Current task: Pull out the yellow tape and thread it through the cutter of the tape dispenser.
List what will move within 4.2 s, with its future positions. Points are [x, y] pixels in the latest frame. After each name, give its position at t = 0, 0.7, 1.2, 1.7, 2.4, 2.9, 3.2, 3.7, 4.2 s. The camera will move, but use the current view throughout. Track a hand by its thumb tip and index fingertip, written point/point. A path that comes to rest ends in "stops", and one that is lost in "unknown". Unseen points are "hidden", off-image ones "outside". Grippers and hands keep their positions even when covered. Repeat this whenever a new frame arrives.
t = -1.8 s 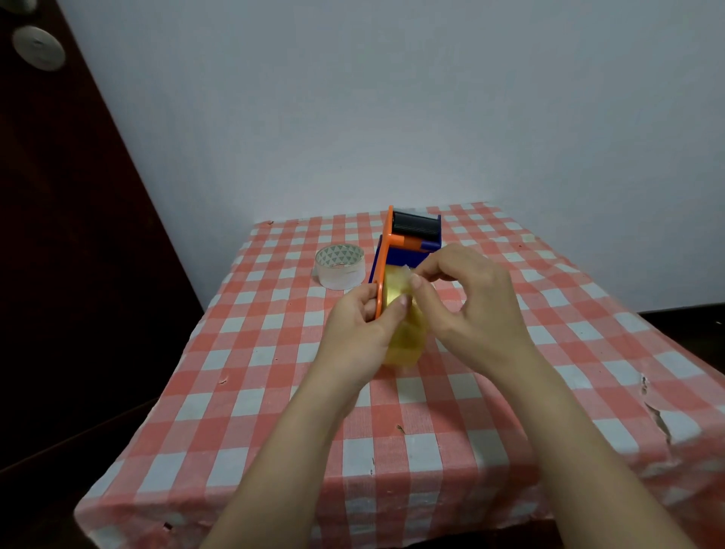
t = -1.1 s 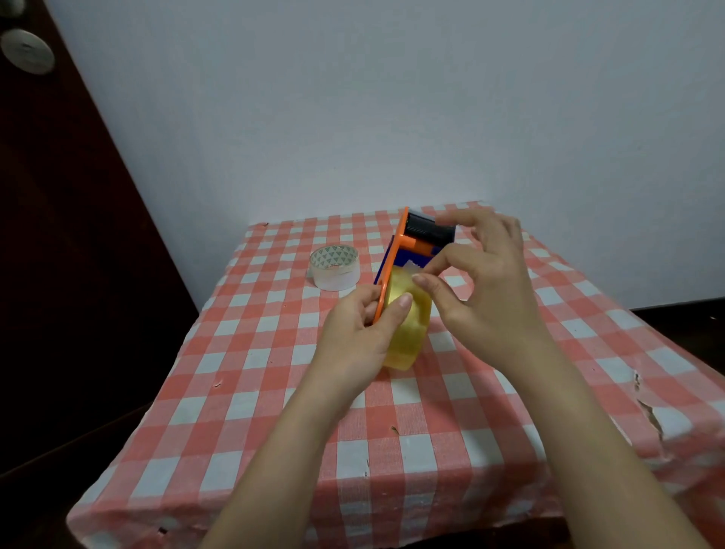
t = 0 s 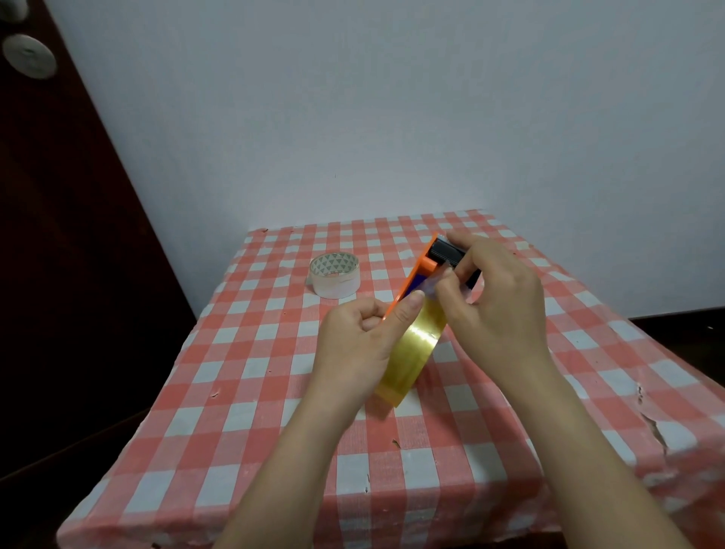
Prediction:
left hand: [425, 295]/[400, 338] [428, 302]/[415, 347] [420, 303]/[399, 333] [424, 311]/[415, 336] [426, 311]/[417, 341] [429, 308]/[412, 332] [432, 315]/[422, 333] [427, 308]/[418, 331] [426, 298]/[417, 320]
right hand: [449, 271]/[457, 281] [462, 261]/[469, 275] [457, 258]/[461, 267] [449, 257]/[461, 260] [443, 257]/[469, 262] [456, 251]/[464, 247] [465, 248]/[468, 256] [473, 239]/[475, 249] [469, 233]/[474, 245]

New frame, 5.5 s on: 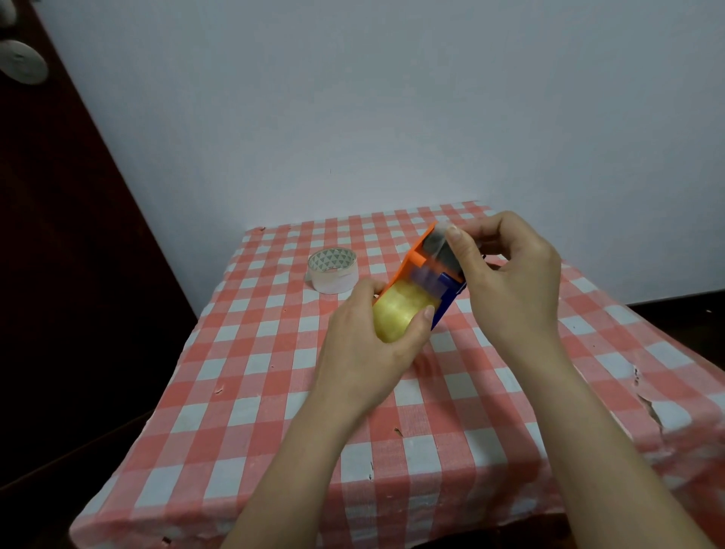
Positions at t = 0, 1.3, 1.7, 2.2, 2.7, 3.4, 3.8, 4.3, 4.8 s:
left hand: [433, 305]/[406, 293] [405, 320]/[397, 292] [414, 312]/[404, 292] [415, 311]/[405, 290] [419, 306]/[397, 285] [423, 322]/[400, 281] [423, 308]/[394, 275] [397, 309]/[395, 278] [396, 327]/[396, 277]
right hand: [451, 224]/[456, 237] [457, 218]/[463, 233] [468, 219]/[467, 240] [459, 220]/[449, 243] [440, 237]/[453, 254] [438, 229]/[452, 245] [441, 228]/[453, 241] [450, 220]/[464, 238] [458, 214]/[470, 236]

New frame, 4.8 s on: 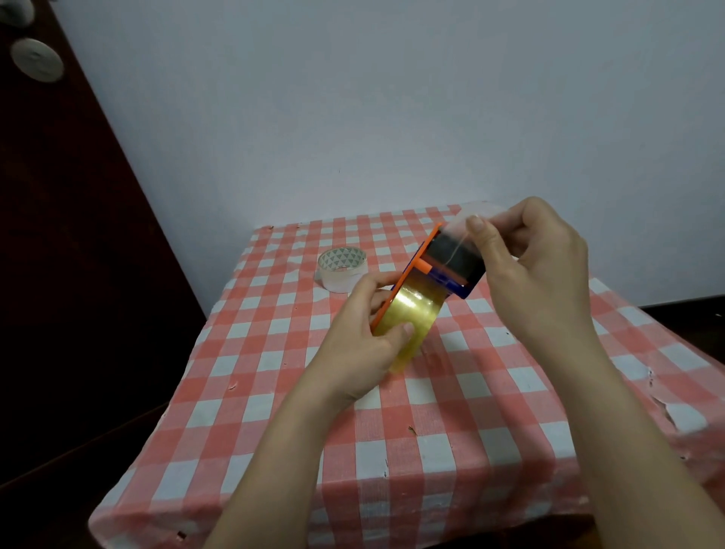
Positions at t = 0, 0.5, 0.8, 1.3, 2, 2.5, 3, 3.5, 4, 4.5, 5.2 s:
orange and blue tape dispenser with yellow tape roll: [421, 291] [419, 292] [417, 293] [416, 291] [420, 304] [429, 307] [424, 305] [419, 305] [417, 306] [412, 302] [391, 292]
left hand: [410, 326]/[409, 275] [423, 308]/[406, 271] [416, 316]/[405, 270] [413, 320]/[404, 270] [410, 331]/[416, 272] [411, 336]/[423, 273] [410, 334]/[428, 265] [411, 334]/[426, 266] [410, 338]/[421, 265] [406, 335]/[412, 266] [390, 320]/[380, 257]
right hand: [474, 213]/[486, 235] [464, 216]/[478, 236] [472, 212]/[481, 234] [472, 213]/[482, 235] [476, 217]/[487, 237] [489, 231]/[498, 240] [477, 237]/[472, 244] [451, 247]/[432, 265] [434, 269]/[434, 250] [426, 256]/[418, 258] [462, 225]/[418, 246]

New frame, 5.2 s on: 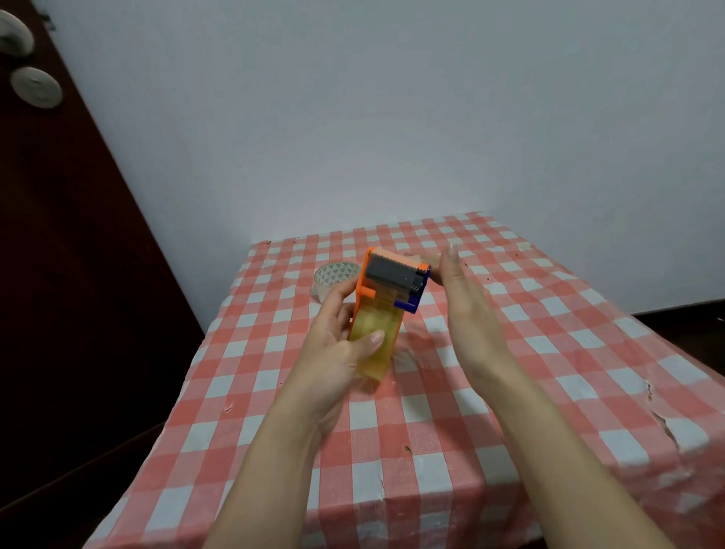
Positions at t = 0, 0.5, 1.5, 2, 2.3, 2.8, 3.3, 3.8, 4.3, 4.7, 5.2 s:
orange and blue tape dispenser with yellow tape roll: [383, 310] [396, 316] [390, 313] [385, 301] [398, 307] [402, 316] [405, 316] [412, 313] [410, 317] [409, 317] [415, 316]
left hand: [384, 337]/[373, 274] [395, 346]/[388, 275] [389, 342]/[379, 275] [393, 322]/[369, 268] [408, 324]/[379, 273] [419, 318]/[379, 276] [391, 253]/[382, 236] [391, 250]/[396, 258] [381, 252]/[395, 260] [391, 254]/[399, 263] [408, 244]/[405, 258]
right hand: [451, 243]/[408, 265] [424, 272]/[402, 275] [450, 240]/[406, 271] [445, 237]/[392, 246] [437, 244]/[391, 256] [420, 248]/[378, 260] [420, 249]/[380, 259] [403, 252]/[382, 268] [401, 258]/[375, 266] [425, 255]/[385, 268] [403, 249]/[376, 269]

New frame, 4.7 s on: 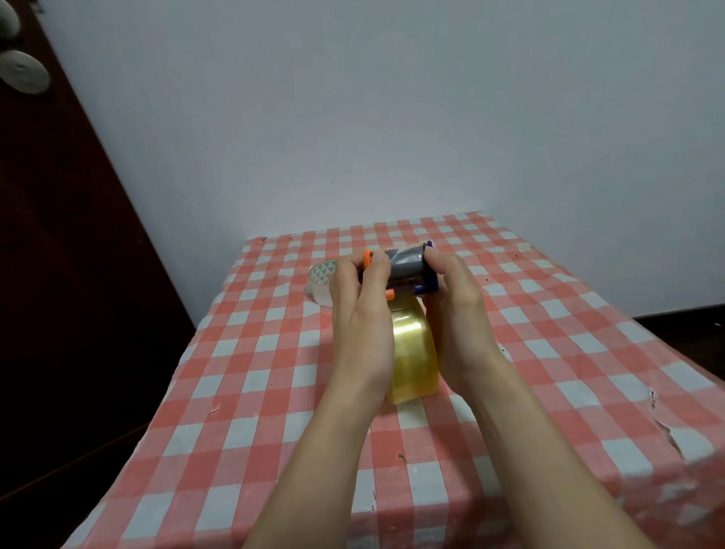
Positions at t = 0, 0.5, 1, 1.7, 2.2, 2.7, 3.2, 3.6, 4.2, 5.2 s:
left hand: [388, 252]/[396, 262] [406, 241]/[402, 257] [390, 247]/[400, 260] [389, 246]/[400, 257] [402, 269]/[401, 260] [392, 267]/[398, 260] [391, 260]/[402, 261] [393, 248]/[398, 263] [381, 257]/[403, 266] [413, 319]/[391, 264]
right hand: [423, 254]/[381, 267] [401, 247]/[372, 268] [403, 249]/[373, 263] [424, 254]/[383, 265] [406, 265]/[378, 260] [407, 269]/[381, 257] [430, 258]/[388, 262] [410, 256]/[378, 264] [426, 255]/[387, 268] [441, 295]/[390, 273]

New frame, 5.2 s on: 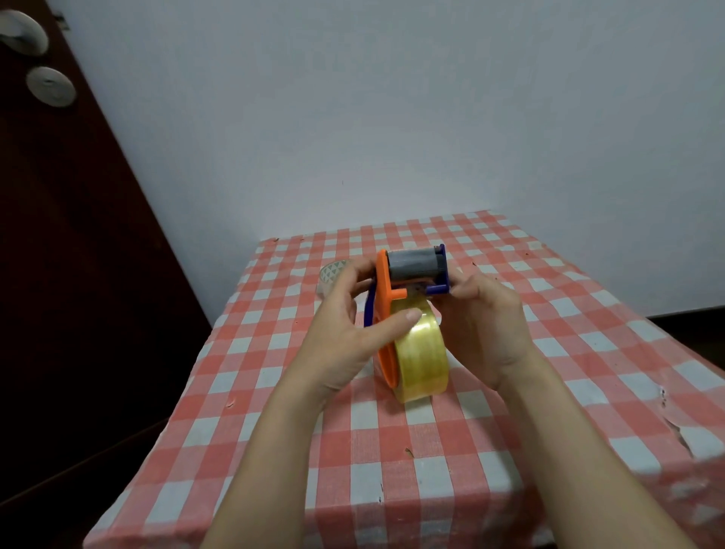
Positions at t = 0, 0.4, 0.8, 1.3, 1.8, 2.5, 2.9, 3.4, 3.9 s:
orange and blue tape dispenser with yellow tape roll: [410, 320] [408, 321] [407, 319] [397, 295] [431, 272] [433, 278] [424, 275] [424, 275] [427, 270]
left hand: [418, 317]/[398, 264] [430, 348]/[388, 255] [424, 337]/[389, 254] [399, 303]/[383, 245] [341, 282]/[338, 281] [354, 288]/[352, 287] [362, 287]/[359, 287] [364, 292]/[362, 287] [358, 290]/[358, 283]
right hand: [446, 294]/[396, 273] [410, 312]/[400, 267] [409, 327]/[398, 263] [410, 288]/[387, 238] [451, 254]/[409, 225] [436, 250]/[403, 253] [423, 254]/[395, 254] [423, 245]/[397, 242] [459, 251]/[438, 219]

